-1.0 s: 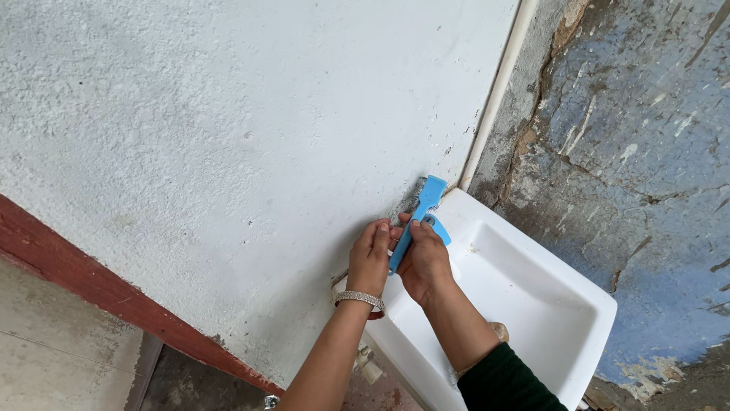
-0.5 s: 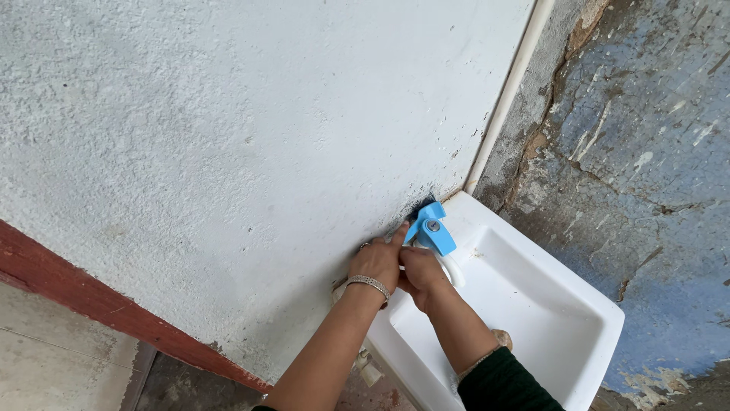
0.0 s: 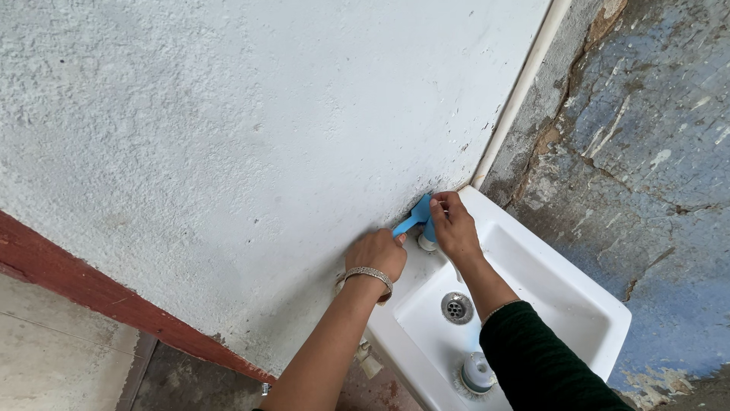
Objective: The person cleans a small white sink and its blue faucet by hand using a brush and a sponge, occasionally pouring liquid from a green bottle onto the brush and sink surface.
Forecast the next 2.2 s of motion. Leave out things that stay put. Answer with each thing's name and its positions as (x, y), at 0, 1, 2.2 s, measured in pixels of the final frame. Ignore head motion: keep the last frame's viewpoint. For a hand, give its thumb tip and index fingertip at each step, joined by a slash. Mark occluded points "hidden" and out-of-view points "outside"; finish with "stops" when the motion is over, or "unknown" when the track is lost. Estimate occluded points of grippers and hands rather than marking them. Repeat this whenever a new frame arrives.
blue scrub brush: (412, 219) (409, 234) (415, 235)
left hand: (399, 235)/(391, 248) (396, 251)/(405, 238) (405, 248)/(407, 230)
right hand: (433, 201)/(435, 199) (431, 201)/(432, 203) (427, 217)/(430, 218)

